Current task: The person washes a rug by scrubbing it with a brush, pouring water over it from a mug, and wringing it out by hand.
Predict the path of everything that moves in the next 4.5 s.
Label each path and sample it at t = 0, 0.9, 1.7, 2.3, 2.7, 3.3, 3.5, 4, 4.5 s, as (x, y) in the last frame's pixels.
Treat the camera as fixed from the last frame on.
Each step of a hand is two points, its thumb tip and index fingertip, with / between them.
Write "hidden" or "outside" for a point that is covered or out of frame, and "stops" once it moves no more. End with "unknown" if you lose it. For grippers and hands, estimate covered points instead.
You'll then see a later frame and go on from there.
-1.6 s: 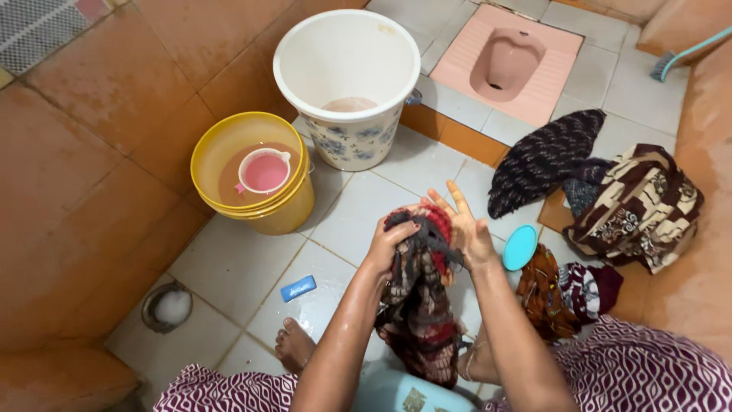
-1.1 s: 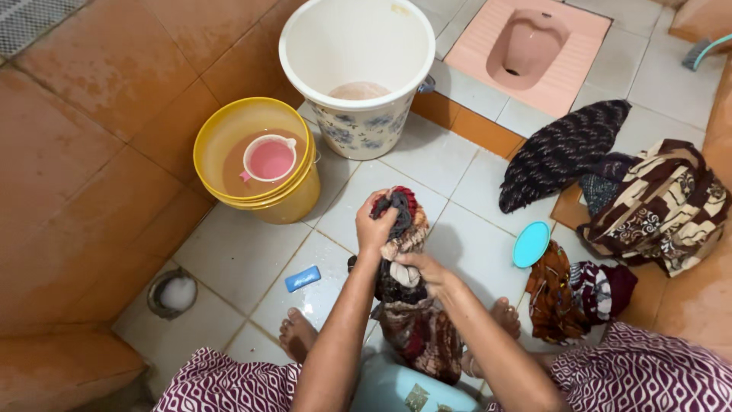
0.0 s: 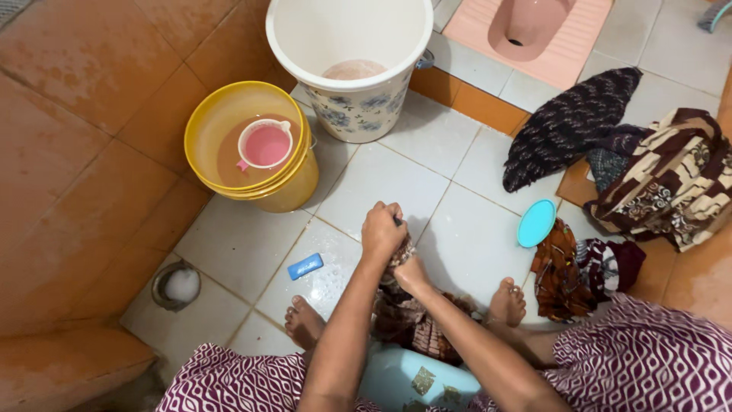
multicolored striped woven rug: (412, 303) (514, 213) (420, 249) (382, 243) (391, 244) (427, 234) (441, 238) (444, 229) (412, 232)
left hand: (401, 222)/(397, 220) (427, 281)/(462, 237) (402, 194)/(413, 187) (373, 209)/(394, 207) (390, 196)/(387, 218) (404, 256)/(420, 224) (423, 256)/(439, 226) (436, 248)/(438, 234) (387, 222)/(400, 225)
right hand: (384, 259)/(394, 234) (534, 205)/(516, 194) (451, 216)/(398, 220) (381, 268)/(383, 247) (387, 256)/(385, 254) (470, 198)/(438, 181) (486, 198)/(465, 172) (478, 180)/(453, 171) (437, 230)/(395, 243)

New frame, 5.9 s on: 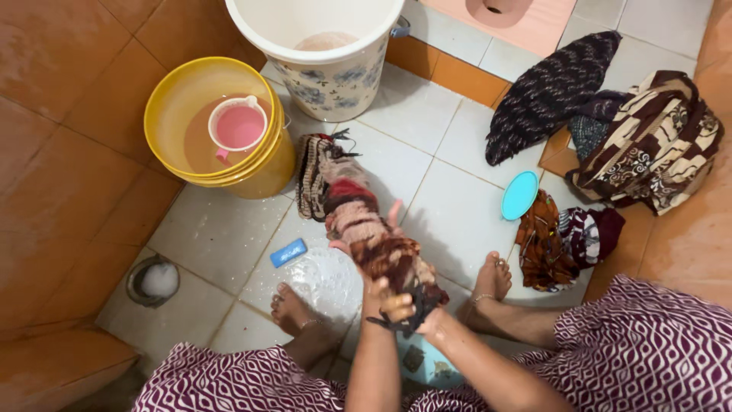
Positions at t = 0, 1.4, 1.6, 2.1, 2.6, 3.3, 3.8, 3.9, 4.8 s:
multicolored striped woven rug: (360, 227) (362, 210) (357, 207) (367, 218) (358, 211) (371, 218) (422, 236) (434, 234) (372, 222)
left hand: (368, 236)/(388, 224) (391, 253)/(386, 249) (374, 248)/(381, 248) (347, 247)/(383, 233) (380, 236)/(380, 226) (378, 235)/(390, 229) (332, 227)/(380, 226) (361, 222)/(401, 223) (370, 184)/(371, 189)
right hand: (421, 259)/(379, 261) (398, 301)/(412, 259) (386, 298)/(396, 267) (423, 252)/(393, 263) (389, 287)/(381, 280) (428, 199)/(380, 232) (449, 216)/(391, 232) (455, 221)/(398, 235) (365, 239)/(358, 240)

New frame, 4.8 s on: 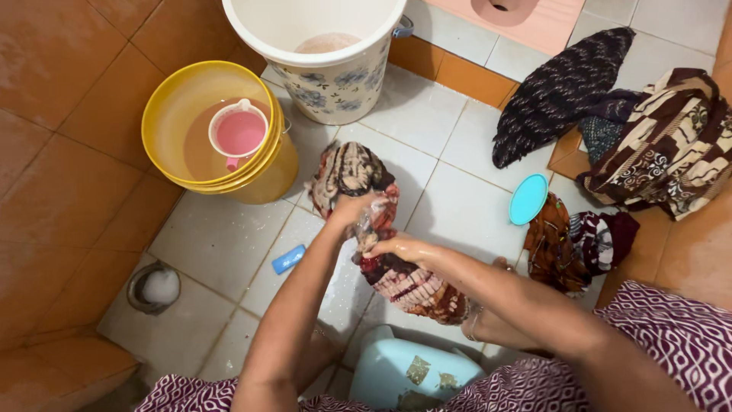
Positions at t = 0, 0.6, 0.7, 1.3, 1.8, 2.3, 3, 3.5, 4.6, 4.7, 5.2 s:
multicolored striped woven rug: (377, 235) (378, 235) (380, 240) (418, 225) (385, 234) (376, 264) (384, 273) (388, 283) (393, 291) stops
left hand: (376, 195)/(377, 200) (382, 211)/(382, 212) (380, 202)/(388, 206) (387, 251)/(409, 219) (365, 200)/(381, 191) (386, 198)/(365, 185) (394, 226)/(372, 203) (370, 240)/(390, 223) (379, 189)/(373, 201) (367, 193)/(363, 207) (368, 206)/(364, 220)
right hand: (370, 253)/(362, 253) (385, 274)/(379, 265) (399, 248)/(385, 250) (446, 191)/(418, 186) (398, 230)/(369, 239) (368, 239)/(363, 235) (360, 258)/(369, 221) (389, 263)/(371, 268) (361, 235)/(365, 230) (359, 236)/(365, 230) (356, 242)/(366, 233)

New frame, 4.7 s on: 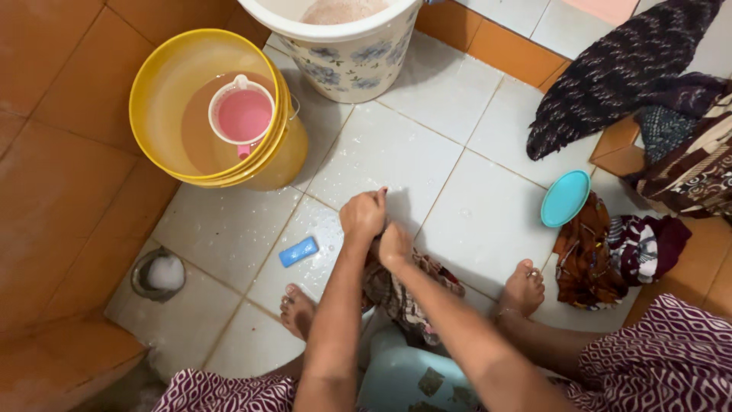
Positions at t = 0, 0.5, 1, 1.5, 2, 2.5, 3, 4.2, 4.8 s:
multicolored striped woven rug: (406, 292) (409, 292) (415, 283) (459, 291) (480, 298) (429, 347) (367, 229) (366, 187) (396, 224)
pink plastic mug with white rim: (242, 113) (242, 113) (242, 113) (242, 113) (242, 113) (242, 113) (251, 110) (201, 72) (341, 228)
left hand: (384, 189)/(379, 203) (385, 201)/(379, 215) (397, 218)/(387, 201) (484, 303)/(461, 261) (463, 261)/(466, 250) (512, 198)/(551, 114) (237, 143)/(237, 123) (172, 114)/(170, 99) (351, 191)/(339, 178)
right hand: (374, 233)/(380, 226) (370, 238)/(380, 227) (420, 229)/(436, 218) (540, 209)/(548, 211) (597, 219)/(609, 217) (502, 186)/(627, 27) (388, 183)/(383, 158) (372, 122)/(377, 110) (381, 162)/(377, 140)

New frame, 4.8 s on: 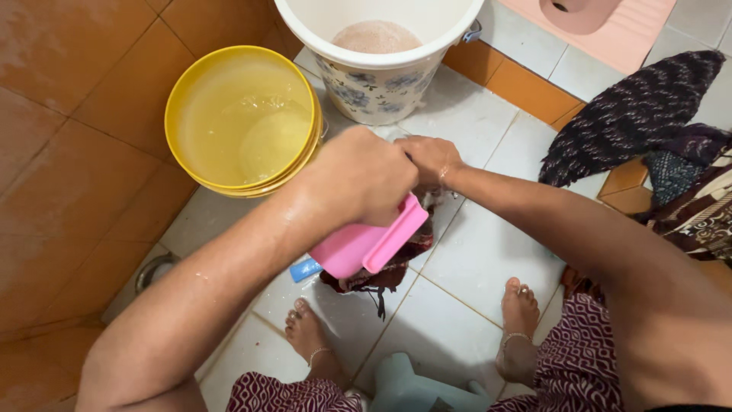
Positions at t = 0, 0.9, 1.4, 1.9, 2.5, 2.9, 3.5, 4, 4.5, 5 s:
multicolored striped woven rug: (412, 238) (382, 223) (381, 219) (385, 203) (383, 200) (439, 114) (404, 262) (400, 242) (404, 213) (410, 228)
pink plastic mug with white rim: (364, 238) (255, 154) (243, 126) (323, 122) (263, 148) (261, 129) stops
left hand: (388, 203)/(376, 190) (275, 145)/(273, 139) (232, 141)/(237, 137) (304, 148)/(304, 143) (254, 100)/(248, 104) (408, 169)/(378, 72) (334, 211)/(312, 202) (403, 190)/(403, 198) (408, 160)/(406, 177) (414, 147)/(408, 165)
right hand: (401, 179)/(397, 158) (393, 206)/(380, 196) (394, 174)/(388, 158) (398, 131)/(399, 120) (415, 139)/(412, 123) (521, 43)/(525, 22) (409, 195)/(415, 181) (408, 191)/(417, 205) (425, 168)/(426, 181) (426, 164)/(425, 176)

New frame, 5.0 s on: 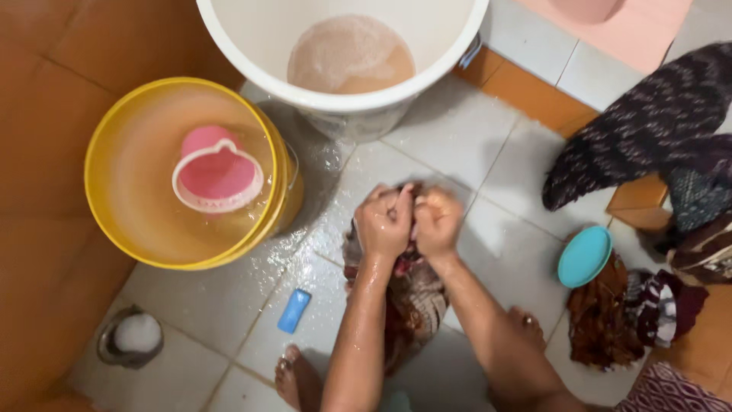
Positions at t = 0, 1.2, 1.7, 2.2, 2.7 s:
multicolored striped woven rug: (406, 280) (384, 199) (393, 208) (402, 272) (401, 278)
left hand: (406, 193)/(400, 213) (414, 217)/(411, 223) (359, 173)/(323, 154) (339, 229)/(338, 238) (378, 226)/(378, 211)
right hand: (421, 204)/(420, 217) (419, 225)/(425, 233) (426, 157)/(444, 137) (439, 236)/(435, 244) (401, 249)/(423, 252)

